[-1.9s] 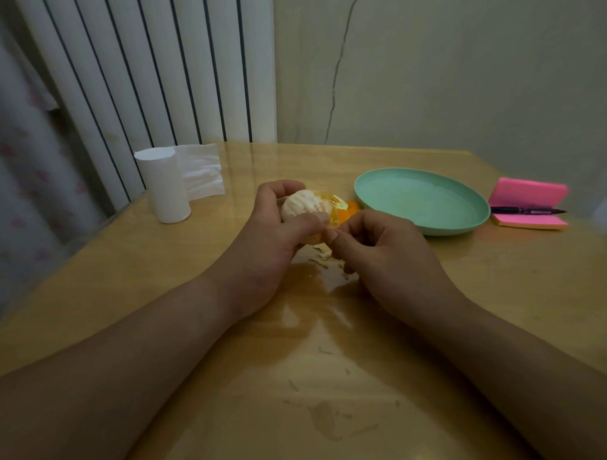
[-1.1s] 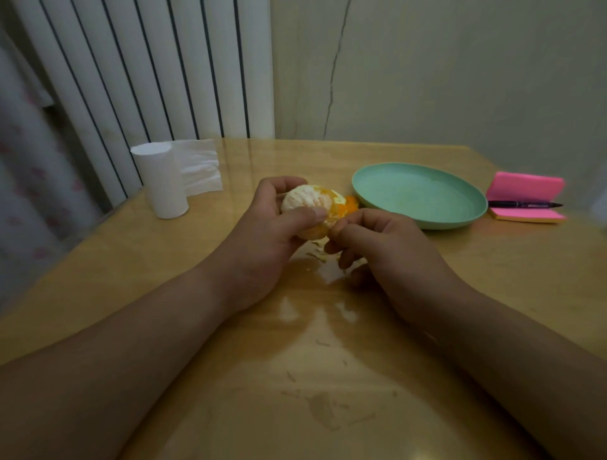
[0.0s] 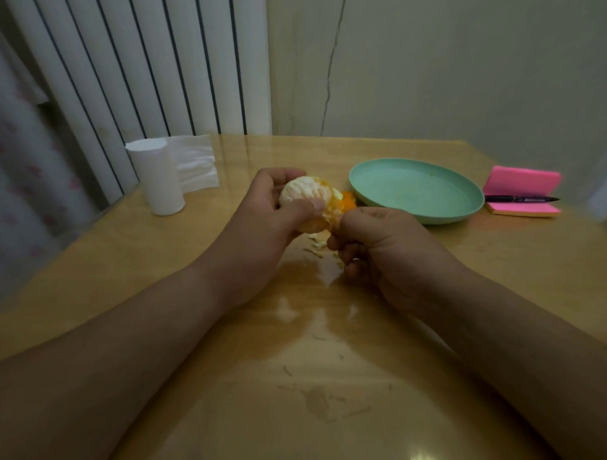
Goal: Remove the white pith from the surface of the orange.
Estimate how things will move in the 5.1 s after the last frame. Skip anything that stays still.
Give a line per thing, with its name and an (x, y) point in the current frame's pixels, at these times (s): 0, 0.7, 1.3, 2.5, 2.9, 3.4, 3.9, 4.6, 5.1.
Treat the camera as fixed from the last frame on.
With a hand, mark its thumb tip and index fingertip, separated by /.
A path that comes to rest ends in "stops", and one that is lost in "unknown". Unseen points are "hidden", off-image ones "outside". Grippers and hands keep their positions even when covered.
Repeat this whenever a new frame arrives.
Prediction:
peeled orange: (307, 202) (303, 210) (290, 203) (291, 207) (302, 210) (307, 211) (310, 210) (299, 204) (304, 202)
left hand: (317, 205)/(305, 178) (293, 182)/(318, 198) (273, 170)/(303, 193) (274, 176)/(295, 196) (296, 177)/(307, 185) (308, 192)/(309, 177) (297, 182)/(310, 188) (281, 171)/(318, 201) (295, 172)/(310, 188)
right hand: (329, 229)/(327, 233) (329, 228)/(336, 229) (331, 230)/(335, 236) (335, 215)/(346, 220) (321, 214)/(326, 224) (329, 226)/(331, 231) (339, 222)/(341, 227) (337, 205)/(340, 217) (329, 213)/(326, 232)

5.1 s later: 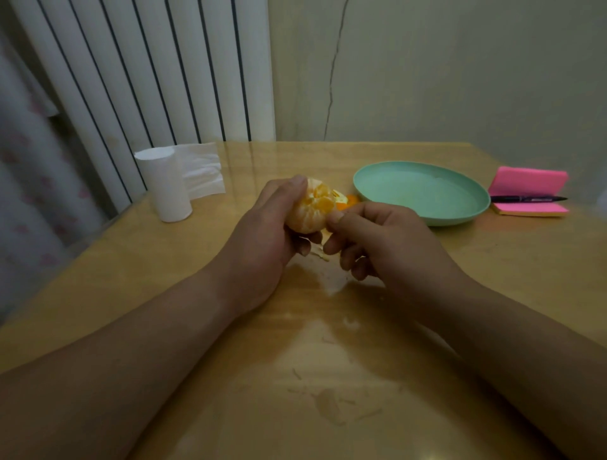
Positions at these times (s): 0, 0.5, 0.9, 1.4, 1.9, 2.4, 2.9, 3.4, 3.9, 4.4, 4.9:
peeled orange: (309, 207) (311, 205) (309, 206) (310, 208) (314, 212) (307, 200) (312, 199) (312, 207) (312, 204) (317, 195) (320, 201)
left hand: (300, 178)/(315, 192) (298, 179)/(315, 195) (297, 178)/(311, 192) (300, 182)/(314, 191) (311, 186)/(323, 203) (293, 175)/(332, 198) (294, 181)/(328, 194) (324, 198)/(316, 200) (331, 195)/(312, 198) (299, 175)/(337, 194) (329, 209)/(321, 188)
right hand: (335, 217)/(332, 236) (340, 222)/(338, 233) (339, 213)/(337, 228) (339, 211)/(333, 228) (346, 213)/(339, 228) (333, 215)/(342, 209) (344, 202)/(344, 192) (341, 209)/(344, 206) (345, 201)/(354, 211) (355, 197)/(351, 219) (341, 217)/(340, 233)

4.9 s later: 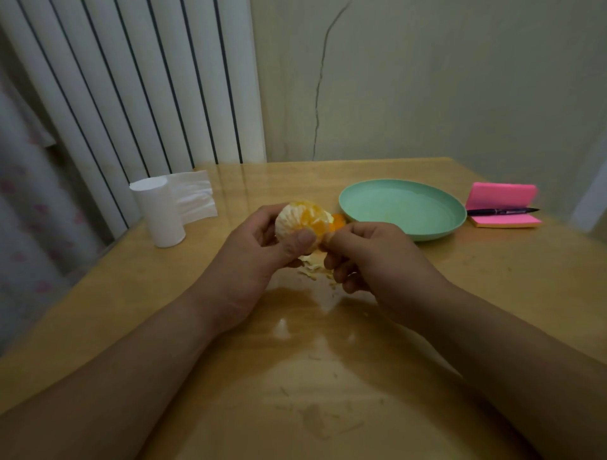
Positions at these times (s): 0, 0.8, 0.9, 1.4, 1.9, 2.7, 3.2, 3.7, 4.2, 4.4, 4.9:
peeled orange: (303, 225) (304, 225) (302, 224) (292, 221) (278, 215) (290, 226) (295, 228) (281, 221) (286, 223) (287, 223) (300, 233)
left hand: (310, 233)/(304, 212) (290, 210)/(316, 227) (285, 207)/(315, 225) (271, 196)/(309, 220) (249, 194)/(303, 220) (274, 200)/(308, 221) (281, 203)/(310, 224) (260, 196)/(301, 219) (264, 198)/(301, 220) (268, 199)/(302, 221) (292, 219)/(308, 229)
right hand: (324, 239)/(324, 253) (327, 240)/(326, 246) (328, 241)/(326, 245) (329, 243)/(328, 248) (335, 240)/(333, 248) (325, 240)/(327, 244) (324, 240)/(329, 251) (331, 250)/(324, 251) (323, 254)/(324, 253) (318, 251)/(334, 249) (318, 239)/(325, 246)

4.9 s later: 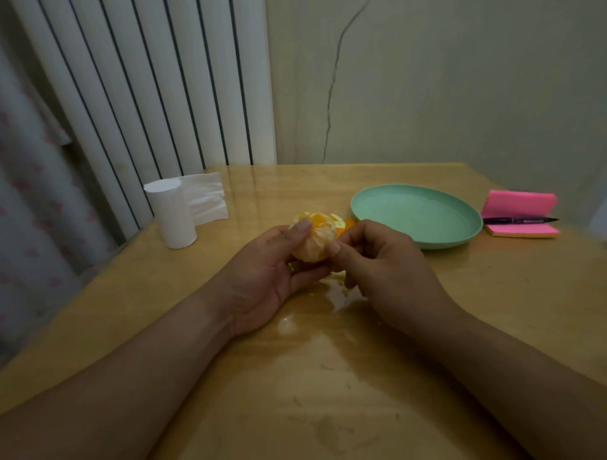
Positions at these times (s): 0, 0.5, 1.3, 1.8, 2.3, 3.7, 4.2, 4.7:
left hand: (306, 225)/(321, 235) (302, 218)/(327, 233) (303, 218)/(327, 232) (301, 214)/(331, 232) (284, 203)/(325, 229) (325, 256)/(310, 213) (331, 254)/(311, 216) (324, 257)/(308, 209)
right hand: (332, 245)/(339, 253) (336, 238)/(340, 249) (339, 238)/(338, 250) (339, 238)/(340, 249) (358, 233)/(352, 251) (340, 242)/(340, 257) (347, 247)/(343, 257) (341, 243)/(339, 253)

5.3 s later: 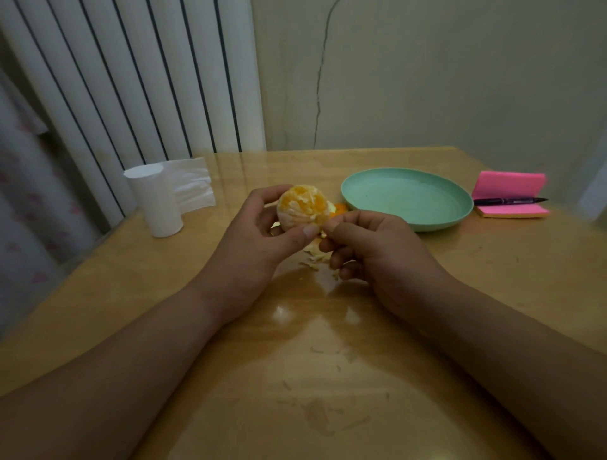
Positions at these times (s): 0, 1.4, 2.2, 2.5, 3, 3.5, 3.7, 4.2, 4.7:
left hand: (312, 231)/(294, 191) (310, 229)/(298, 201) (318, 241)/(297, 191) (319, 237)/(301, 194) (311, 229)/(299, 201) (298, 212)/(311, 212) (294, 212)/(317, 214) (295, 211)/(321, 217) (297, 214)/(312, 217)
right hand: (327, 229)/(325, 235) (334, 221)/(336, 232) (335, 231)/(334, 241) (337, 232)/(340, 238) (337, 223)/(335, 232) (336, 220)/(334, 231) (339, 214)/(335, 229) (342, 217)/(340, 232) (331, 220)/(334, 216)

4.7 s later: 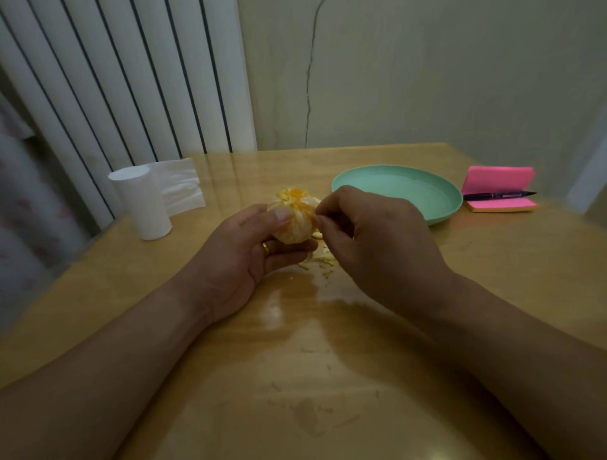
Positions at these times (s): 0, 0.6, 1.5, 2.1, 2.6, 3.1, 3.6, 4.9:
peeled orange: (293, 215) (296, 213) (292, 215) (299, 217) (300, 216) (292, 210) (281, 210) (293, 208)
left hand: (284, 213)/(301, 216) (287, 213)/(306, 215) (285, 215)/(299, 216) (294, 221)/(300, 211) (290, 217)/(306, 213) (277, 206)/(308, 210) (271, 204)/(296, 210) (308, 233)/(290, 191)
right hand: (318, 218)/(322, 214) (324, 223)/(335, 223) (317, 221)/(321, 218) (317, 223)/(331, 226) (323, 226)/(339, 229) (327, 224)/(341, 228) (322, 233)/(324, 237) (322, 225)/(320, 235)

